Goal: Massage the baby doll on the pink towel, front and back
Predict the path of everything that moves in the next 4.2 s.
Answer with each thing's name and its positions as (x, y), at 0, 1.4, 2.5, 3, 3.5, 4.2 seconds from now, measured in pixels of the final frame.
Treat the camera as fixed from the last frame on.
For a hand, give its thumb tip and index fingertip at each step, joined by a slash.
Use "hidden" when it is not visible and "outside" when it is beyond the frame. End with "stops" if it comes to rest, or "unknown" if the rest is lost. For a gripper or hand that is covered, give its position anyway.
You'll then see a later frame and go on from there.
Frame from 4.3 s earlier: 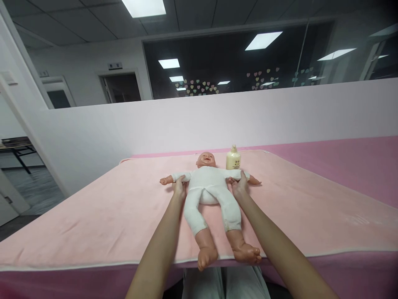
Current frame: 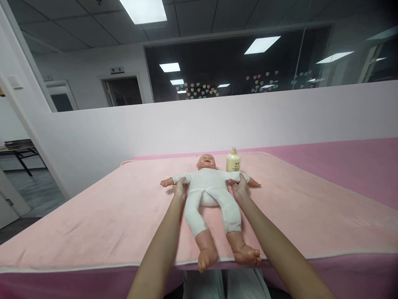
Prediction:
left hand: (186, 178)/(182, 177) (186, 178)/(182, 177) (186, 178)/(182, 177) (180, 179)/(178, 176) (167, 182)/(163, 181) (167, 181)/(162, 176)

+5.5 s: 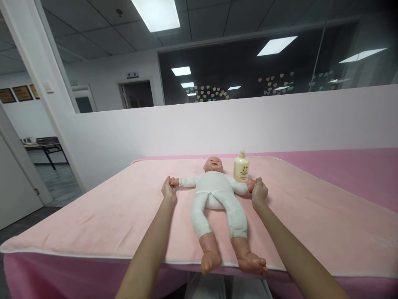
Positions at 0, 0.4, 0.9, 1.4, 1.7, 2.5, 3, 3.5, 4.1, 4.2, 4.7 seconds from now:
right hand: (259, 179)/(253, 181) (257, 180)/(252, 182) (258, 182)/(254, 183) (258, 182)/(255, 184) (262, 181)/(256, 183) (258, 181)/(255, 183) (258, 181)/(255, 184) (257, 180)/(254, 183) (252, 180)/(255, 185) stops

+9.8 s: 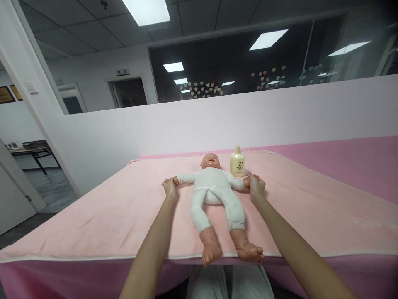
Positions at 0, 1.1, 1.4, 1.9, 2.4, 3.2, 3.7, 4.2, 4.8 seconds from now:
right hand: (247, 174)/(252, 178) (247, 176)/(248, 176) (249, 173)/(247, 178) (255, 178)/(247, 177) unknown

